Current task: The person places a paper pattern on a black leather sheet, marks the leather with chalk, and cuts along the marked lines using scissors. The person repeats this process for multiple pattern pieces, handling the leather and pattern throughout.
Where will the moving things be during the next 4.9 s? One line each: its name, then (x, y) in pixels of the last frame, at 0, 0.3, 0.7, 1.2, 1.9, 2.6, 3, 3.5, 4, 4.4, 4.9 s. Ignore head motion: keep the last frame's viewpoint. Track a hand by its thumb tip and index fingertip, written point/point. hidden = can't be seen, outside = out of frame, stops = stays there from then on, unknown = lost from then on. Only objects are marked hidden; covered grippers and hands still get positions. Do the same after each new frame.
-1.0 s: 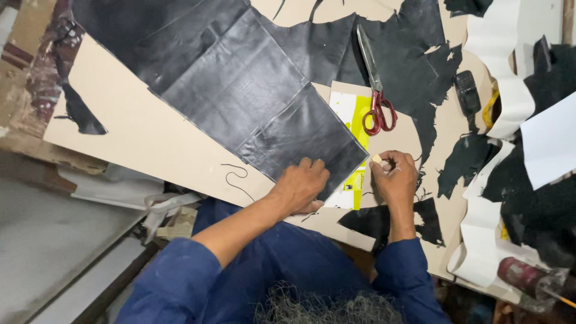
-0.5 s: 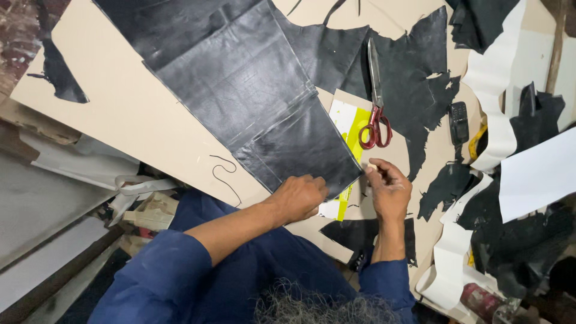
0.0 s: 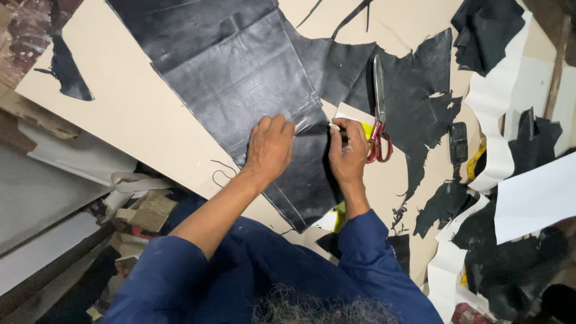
small pale chalk piece: (335, 128) (336, 126) (312, 113) (315, 118) (266, 107) (233, 58) (213, 41) (218, 41) (201, 31) (149, 5) (165, 32)
black leather panel with rounded top: (184, 18) (193, 12) (193, 12) (193, 12) (193, 12) (193, 12) (193, 12) outside outside outside outside
wide black leather panel: (239, 81) (251, 73) stops
small squarish black leather panel: (299, 176) (312, 160) stops
left hand: (292, 138)/(293, 129) (299, 140)/(300, 121) (302, 139)/(302, 121) (300, 138)/(306, 125) (203, 70)/(200, 55) outside outside outside outside (144, 30)/outside (148, 42)/outside
right hand: (335, 129)/(338, 122) (333, 126)/(335, 120) (312, 116)/(315, 108) (316, 119)/(319, 113) (266, 108)/(267, 99) (234, 61)/(238, 57) (212, 36)/(215, 33) (218, 40)/(222, 37) (200, 32)/(203, 26) (151, 11)/(152, 1) (164, 32)/(169, 26)

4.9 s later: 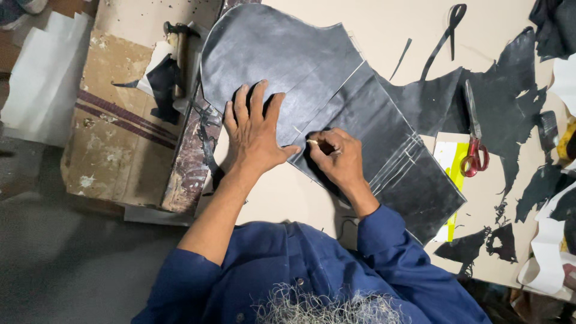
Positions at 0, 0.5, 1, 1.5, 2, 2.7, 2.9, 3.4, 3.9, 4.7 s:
small pale chalk piece: (312, 142) (305, 122) (318, 135) (404, 159) (459, 218) hidden hidden hidden hidden hidden
black leather panel with rounded top: (277, 72) (277, 72) (277, 72) (277, 72) (278, 80) (342, 144) (337, 156) (337, 171) (317, 175) (315, 262)
wide black leather panel: (360, 121) (360, 121) (360, 121) (360, 121) (360, 121) (360, 121) (360, 121) (344, 146) (344, 180) (340, 278)
small squarish black leather panel: (417, 191) (417, 191) (417, 191) (417, 191) (407, 184) (453, 192) (464, 199) (353, 162) (323, 176) (328, 258)
left hand: (295, 151)/(281, 95) (294, 152)/(281, 98) (295, 153)/(281, 97) (265, 105)/(234, 70) (267, 76)/(255, 64) (317, 143)/(306, 129) (312, 146)/(301, 130) (333, 147)/(320, 135) (330, 218)/(328, 191) (316, 279)/(323, 261)
right hand: (312, 143)/(314, 137) (307, 126)/(307, 118) (318, 138)/(321, 131) (406, 166)/(410, 162) (448, 211)/(459, 213) (504, 205)/(510, 204) (494, 206)/(502, 205) (418, 225)/(428, 222) (348, 313)/(350, 313) (356, 313)/(351, 292)

